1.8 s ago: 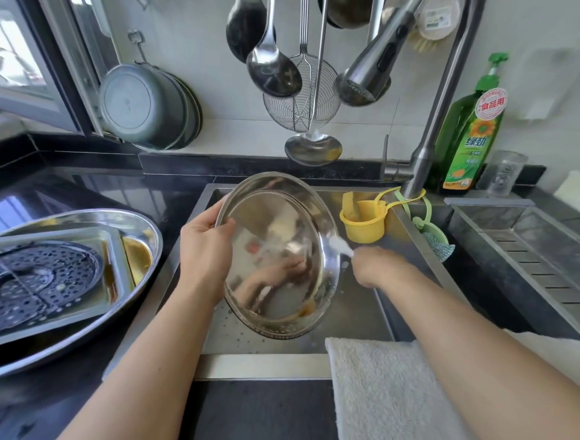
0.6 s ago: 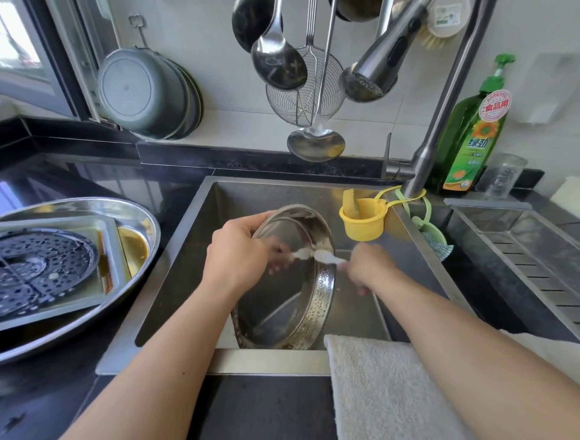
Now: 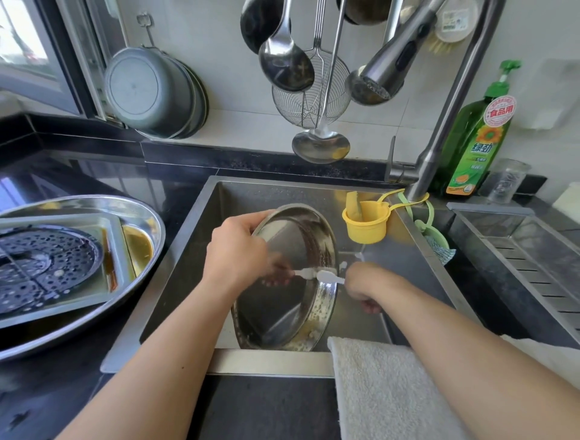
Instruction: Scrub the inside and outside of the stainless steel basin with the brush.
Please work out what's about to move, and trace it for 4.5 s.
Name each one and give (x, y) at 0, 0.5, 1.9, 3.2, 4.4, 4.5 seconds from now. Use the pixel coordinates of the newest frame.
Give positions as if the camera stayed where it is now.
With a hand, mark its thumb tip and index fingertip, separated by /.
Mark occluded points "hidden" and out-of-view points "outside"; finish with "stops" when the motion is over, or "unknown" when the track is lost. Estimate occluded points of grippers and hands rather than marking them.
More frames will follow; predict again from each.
shallow stainless steel basin: (285, 279) (287, 284) (281, 268) (284, 249) (271, 244) (280, 260)
small white scrub brush: (333, 279) (326, 245) (334, 265) (308, 308) (341, 296) (343, 275)
left hand: (259, 249)/(283, 218) (275, 239)/(283, 219) (242, 245)/(270, 200) (234, 239)/(260, 180) (222, 241)/(246, 179) (230, 240)/(258, 191)
right hand: (362, 292)/(360, 284) (349, 256)/(348, 258) (358, 279)/(360, 291) (320, 310)/(335, 326) (341, 300)/(359, 314) (359, 284)/(366, 294)

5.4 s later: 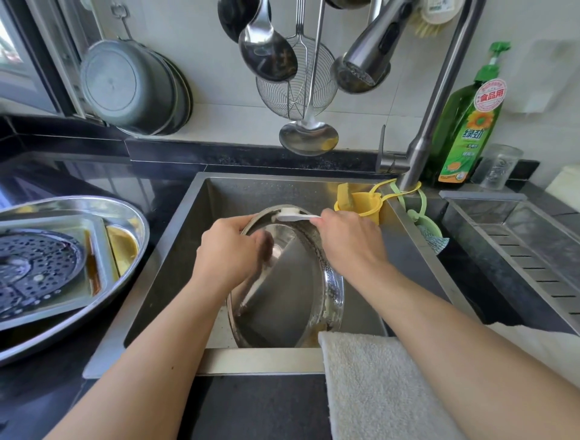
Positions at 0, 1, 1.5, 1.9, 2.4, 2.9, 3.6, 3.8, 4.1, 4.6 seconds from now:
shallow stainless steel basin: (285, 279) (288, 271) (298, 280) (301, 274) (299, 281) (242, 210) outside outside (77, 420) outside
small white scrub brush: (300, 218) (332, 209) (292, 204) (297, 198) (248, 226) (147, 115) outside outside outside outside
left hand: (263, 226)/(271, 216) (225, 252)/(252, 218) (243, 257)/(271, 220) (241, 258)/(274, 213) (245, 250)/(270, 221) (166, 199)/(168, 114) outside outside outside outside
right hand: (316, 215)/(330, 227) (341, 228)/(328, 196) (308, 226)/(290, 190) (310, 221)/(295, 187) (273, 247)/(246, 214) (202, 148)/(144, 92) outside outside (90, 402)/outside outside

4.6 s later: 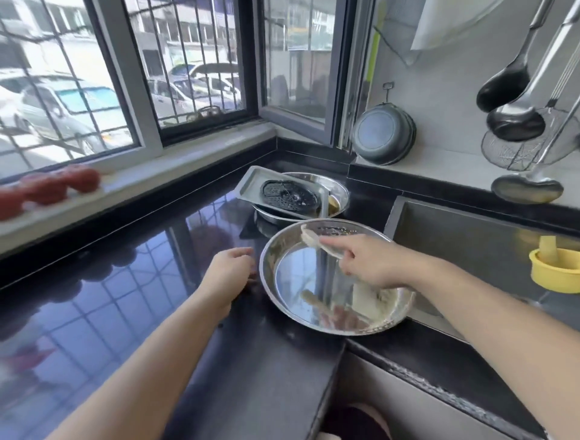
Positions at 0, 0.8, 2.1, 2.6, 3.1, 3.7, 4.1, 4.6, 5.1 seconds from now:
shallow stainless steel basin: (333, 279) (328, 281) (329, 273) (333, 282) (327, 290) (330, 285) stops
small white scrub brush: (318, 242) (291, 242) (276, 290) (276, 295) (261, 258) (277, 238) (262, 265) (266, 286) (273, 300)
left hand: (252, 268)/(261, 261) (264, 273)/(277, 256) (256, 272)/(273, 257) (262, 272)/(275, 261) (233, 237)/(263, 259) (257, 274)/(268, 260) (245, 275)/(255, 255) (260, 267)/(271, 262) (260, 268)/(270, 263)
right hand: (345, 256)/(310, 233) (306, 244)/(303, 257) (291, 300)/(286, 307) (302, 301)/(306, 310) (281, 261)/(261, 255) (298, 244)/(278, 238) (283, 270)/(261, 265) (291, 286)/(268, 285) (303, 299)/(279, 299)

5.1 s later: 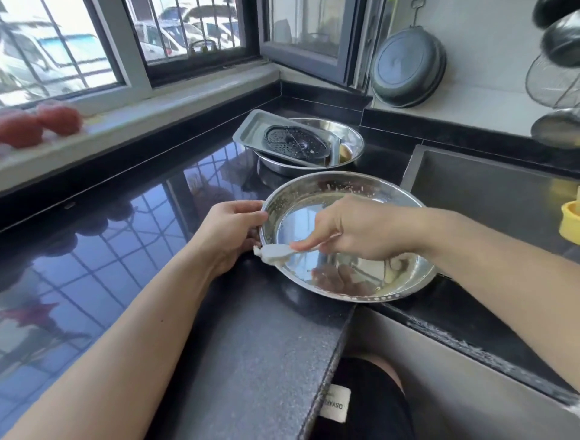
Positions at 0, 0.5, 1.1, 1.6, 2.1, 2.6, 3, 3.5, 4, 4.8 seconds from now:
small white scrub brush: (282, 251) (373, 281) (427, 274) (388, 209) (304, 216) (289, 235) (300, 212) (285, 227) (286, 245) (309, 269)
right hand: (315, 251)/(289, 250) (405, 282)/(376, 278) (465, 276)/(436, 274) (417, 221)/(400, 224) (330, 220)/(308, 216) (315, 235)/(288, 234) (325, 220)/(309, 218) (308, 235)/(284, 231) (320, 251)/(291, 250) (350, 264)/(322, 265)

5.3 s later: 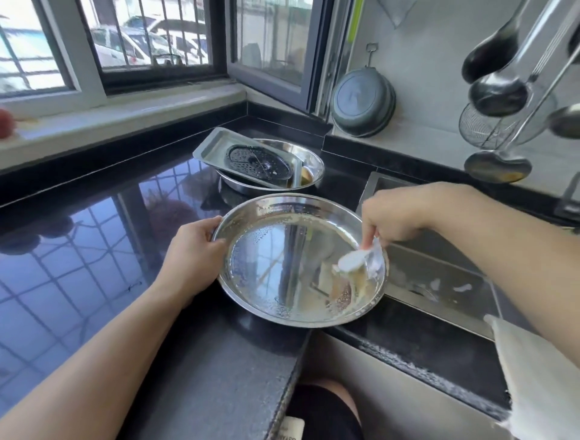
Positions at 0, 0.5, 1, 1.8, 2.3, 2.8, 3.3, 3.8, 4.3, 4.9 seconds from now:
shallow stainless steel basin: (302, 259) (299, 258) (299, 256) (294, 249) (294, 250) (295, 254) (296, 252) (295, 251) (297, 251) (300, 254)
small white scrub brush: (359, 259) (366, 278) (348, 240) (353, 258) (357, 270) (262, 225) (268, 217) (342, 282) (272, 245) (296, 277)
left hand: (224, 240)/(242, 223) (223, 242)/(241, 228) (219, 247)/(241, 231) (215, 245)/(235, 231) (211, 246)/(233, 235) (217, 240)/(232, 238) (218, 238)/(234, 234) (216, 243)/(236, 237) (212, 244)/(236, 229) (215, 243)/(239, 229)
right hand: (386, 230)/(359, 245) (402, 261)/(405, 266) (367, 245)/(365, 251) (378, 260)/(373, 262) (378, 266)/(383, 274) (282, 228)/(275, 231) (283, 224)/(275, 219) (358, 279)/(337, 280) (291, 246)/(280, 244) (316, 273)/(306, 275)

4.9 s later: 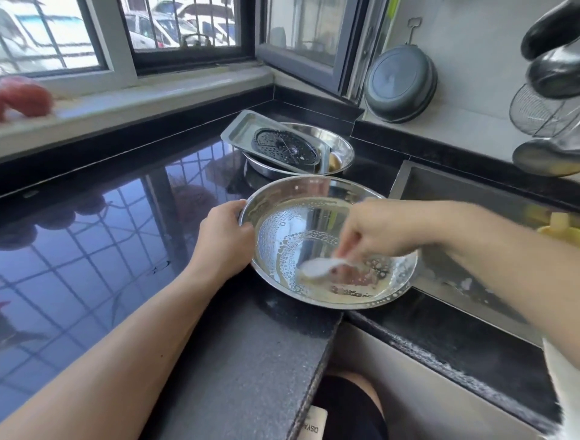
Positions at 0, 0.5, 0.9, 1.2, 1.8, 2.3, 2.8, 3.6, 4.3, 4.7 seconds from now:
small white scrub brush: (324, 266) (343, 277) (355, 282) (363, 269) (371, 250) (381, 273) (389, 241) (324, 290) (281, 247) (309, 205)
right hand: (346, 263)/(335, 264) (364, 274)/(358, 277) (374, 270)/(365, 273) (381, 264)/(374, 265) (411, 244)/(412, 263) (411, 254)/(394, 259) (422, 242)/(430, 252) (353, 282)/(333, 280) (308, 247)/(295, 248) (328, 213)/(324, 211)

